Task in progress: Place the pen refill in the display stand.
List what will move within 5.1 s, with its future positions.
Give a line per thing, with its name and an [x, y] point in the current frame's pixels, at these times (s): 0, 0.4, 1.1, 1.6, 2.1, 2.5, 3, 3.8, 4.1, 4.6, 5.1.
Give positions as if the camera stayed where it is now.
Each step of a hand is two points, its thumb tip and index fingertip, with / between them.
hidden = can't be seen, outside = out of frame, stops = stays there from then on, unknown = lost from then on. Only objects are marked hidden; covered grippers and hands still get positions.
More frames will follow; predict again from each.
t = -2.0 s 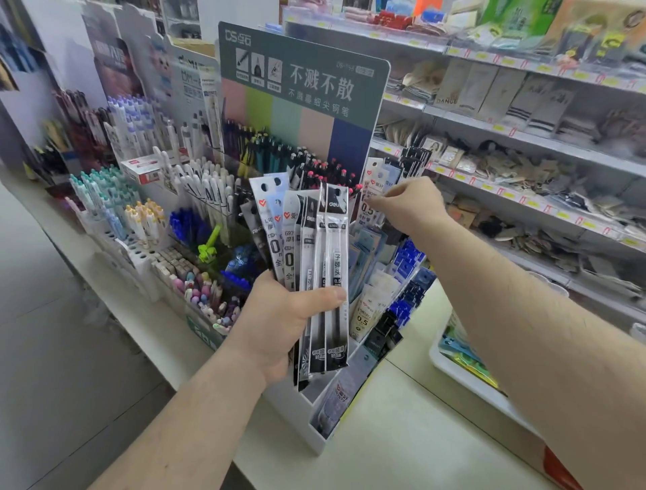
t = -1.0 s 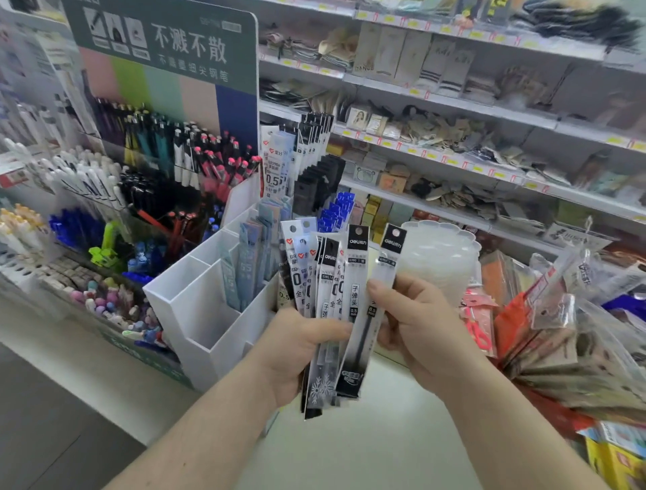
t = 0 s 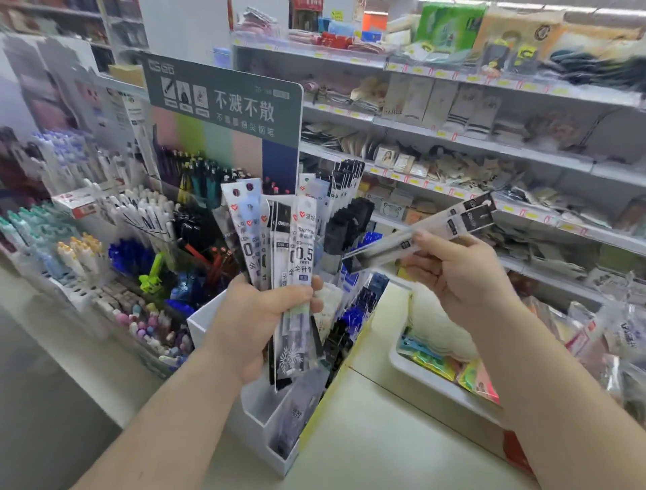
bundle of assorted pen refill packs: [281, 278] [256, 260] [253, 264] [264, 275] [307, 310] [338, 353] [332, 360] [230, 312] [221, 310] [224, 306] [242, 315]
black and white Deli refill packs: [419, 234] [366, 191] [343, 181] [339, 191] hidden hidden hidden hidden hidden hidden hidden
white 0.5 mm refill packs: [300, 283] [274, 260] [275, 260] [289, 268] [332, 305] [378, 356] [376, 371] [373, 211] [332, 192] [311, 204] [305, 215]
left hand: [306, 292]/[311, 273] [280, 266]/[285, 248] [280, 272]/[283, 248] [293, 282]/[292, 254] [349, 330]/[355, 304] [368, 366]/[382, 334] [371, 378]/[368, 346] [264, 314]/[267, 299] [252, 310]/[254, 291] [254, 308]/[253, 286] [270, 316]/[270, 290]
right hand: [409, 234]/[411, 236] [359, 194]/[366, 194] [346, 187]/[350, 183] [324, 216]/[332, 216] [336, 250]/[342, 260] [375, 323]/[377, 335] [374, 349]/[382, 366] [380, 204]/[386, 206] [330, 184]/[335, 186] [306, 202]/[315, 209] [292, 224]/[310, 229]

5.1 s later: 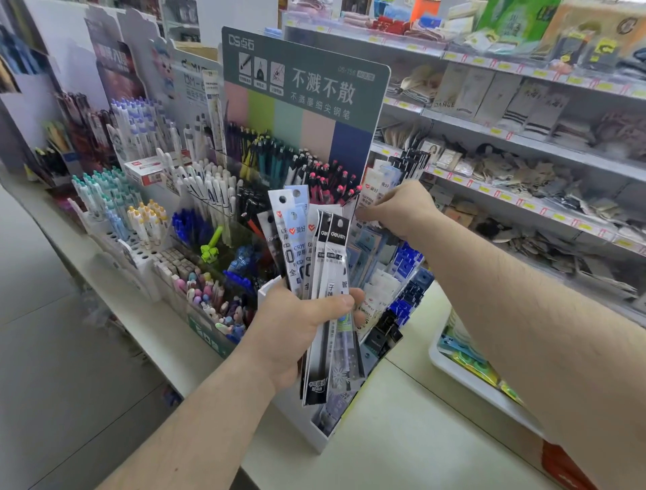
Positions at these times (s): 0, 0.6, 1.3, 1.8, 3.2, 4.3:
bundle of assorted pen refill packs: [318, 293] [398, 349] [399, 359] [397, 362] [408, 360] [406, 369]
black and white Deli refill packs: [325, 306] [413, 365] [440, 391] [441, 392] [472, 369] [554, 377]
left hand: [346, 298]/[347, 272] [424, 372]/[453, 348] [428, 379]/[442, 362] [438, 384]/[442, 363] [437, 385]/[438, 359] [425, 374]/[441, 382]
right hand: [358, 210]/[374, 217] [402, 331]/[406, 336] [441, 356]/[442, 358] [440, 359]/[438, 353] [438, 339]/[448, 328] [535, 335]/[548, 343]

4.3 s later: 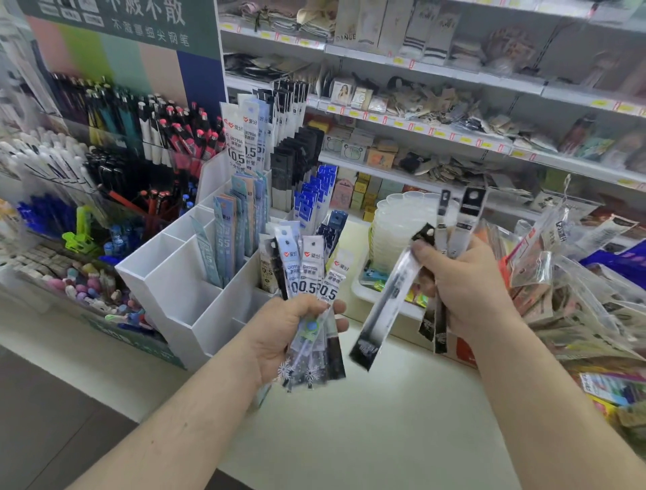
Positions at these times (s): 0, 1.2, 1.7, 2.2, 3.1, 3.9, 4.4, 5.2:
bundle of assorted pen refill packs: [308, 308] [308, 310] [299, 306] [297, 306] [297, 310] [300, 305] [255, 259] [189, 207]
black and white Deli refill packs: [429, 278] [361, 304] [375, 312] [355, 305] [354, 306] [341, 303] [323, 256] [312, 101]
white 0.5 mm refill packs: [318, 308] [319, 315] [309, 310] [306, 311] [310, 313] [316, 309] [269, 260] [201, 211]
left hand: [325, 307]/[341, 311] [340, 309]/[334, 292] [332, 314]/[328, 293] [337, 319]/[328, 294] [338, 324]/[337, 300] [337, 320]/[334, 288] [299, 269]/[299, 255] [232, 202]/[224, 188]
right hand: [413, 245]/[420, 249] [366, 261]/[362, 282] [384, 279]/[354, 280] [358, 284]/[355, 284] [360, 258]/[333, 260] [338, 252]/[339, 281] [316, 243]/[323, 249] [300, 101]/[301, 107]

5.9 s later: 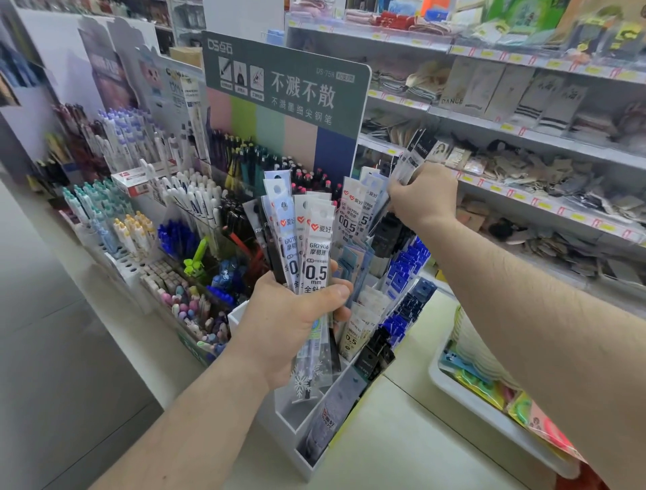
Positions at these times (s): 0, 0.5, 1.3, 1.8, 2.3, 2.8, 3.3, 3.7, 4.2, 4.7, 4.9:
bundle of assorted pen refill packs: [306, 283] [307, 287] [366, 354] [377, 392] [375, 397] [374, 400] [372, 396] [367, 400] [317, 371] [325, 395] [328, 407]
white 0.5 mm refill packs: [315, 291] [317, 295] [379, 347] [423, 407] [456, 426] [419, 424] [421, 416] [409, 431] [423, 401] [433, 384] [429, 378]
dark grey and black refill packs: hidden hidden hidden hidden hidden [398, 370] [393, 371] [395, 379] [340, 367] hidden hidden
left hand: [343, 287]/[339, 271] [346, 290]/[340, 273] [414, 379]/[418, 345] [426, 429]/[425, 384] [413, 415]/[405, 387] [421, 423]/[412, 390] [409, 412]/[410, 390] [402, 428]/[407, 408] [349, 366]/[361, 379] [382, 462]/[371, 401] [384, 487]/[382, 412]
right hand: [399, 177]/[409, 195] [379, 218]/[378, 222] [363, 342]/[377, 338] [436, 370]/[426, 370] [457, 387]/[452, 388] [419, 397]/[425, 393] [427, 390]/[434, 392] [411, 406]/[412, 408] [435, 382]/[443, 388] [449, 367]/[459, 382] [449, 362]/[459, 377]

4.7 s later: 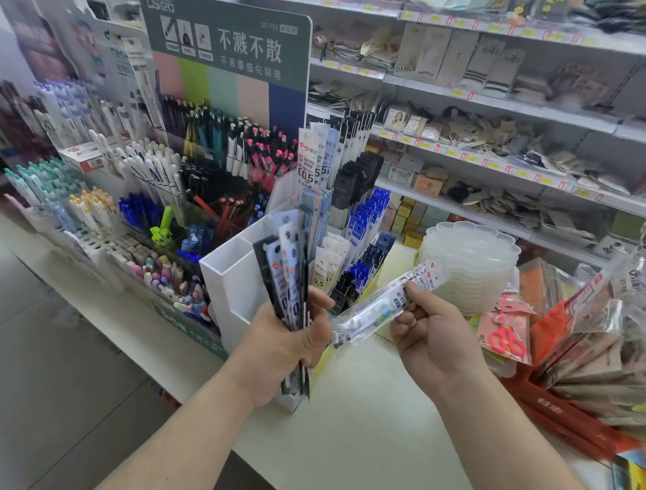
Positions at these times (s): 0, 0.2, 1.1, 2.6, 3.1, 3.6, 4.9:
bundle of assorted pen refill packs: [290, 301] [292, 306] [204, 248] [284, 273] [317, 302] [334, 330] [318, 326]
white 0.5 mm refill packs: [389, 303] [385, 298] [353, 131] [309, 153] [306, 172] stops
left hand: [336, 332]/[332, 310] [337, 346]/[339, 311] [252, 253]/[245, 249] [323, 277]/[317, 272] [343, 314]/[345, 306] [358, 346]/[374, 323] [342, 340]/[342, 318]
right hand: [400, 284]/[406, 292] [399, 279]/[406, 287] [338, 129]/[348, 129] [283, 158]/[294, 132] [303, 290]/[319, 292] [362, 301]/[355, 309] [379, 289]/[366, 302]

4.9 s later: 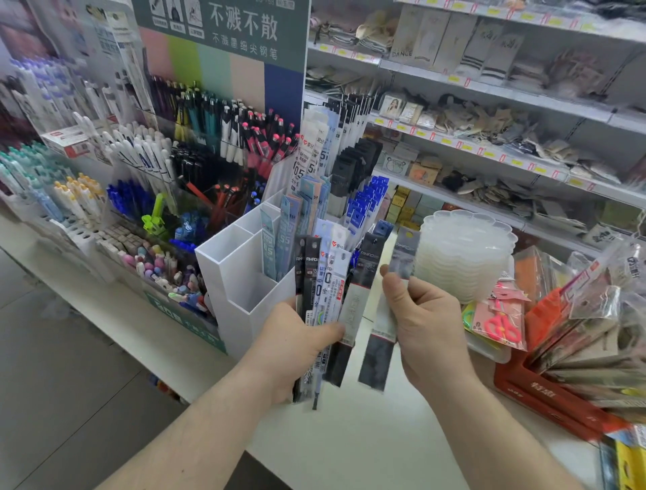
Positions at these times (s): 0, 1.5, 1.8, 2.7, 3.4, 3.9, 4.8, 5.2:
bundle of assorted pen refill packs: [318, 315] [284, 269] [298, 278] [330, 299] [319, 295] [299, 297] [304, 297] [300, 303]
dark grey and black refill packs: [376, 308] [341, 188] hidden hidden hidden hidden hidden hidden
left hand: [343, 329]/[342, 306] [310, 270]/[311, 250] [326, 284]/[328, 268] [346, 309]/[358, 299] [329, 307]/[336, 292] [308, 294]/[325, 288] [318, 300]/[323, 279] [324, 302]/[327, 291]
right hand: [381, 277]/[368, 290] [322, 208]/[335, 218] [339, 204]/[339, 226] [353, 276]/[350, 260] [356, 273]/[358, 268] [314, 272]/[315, 277] [326, 273]/[321, 273] [310, 270]/[316, 282]

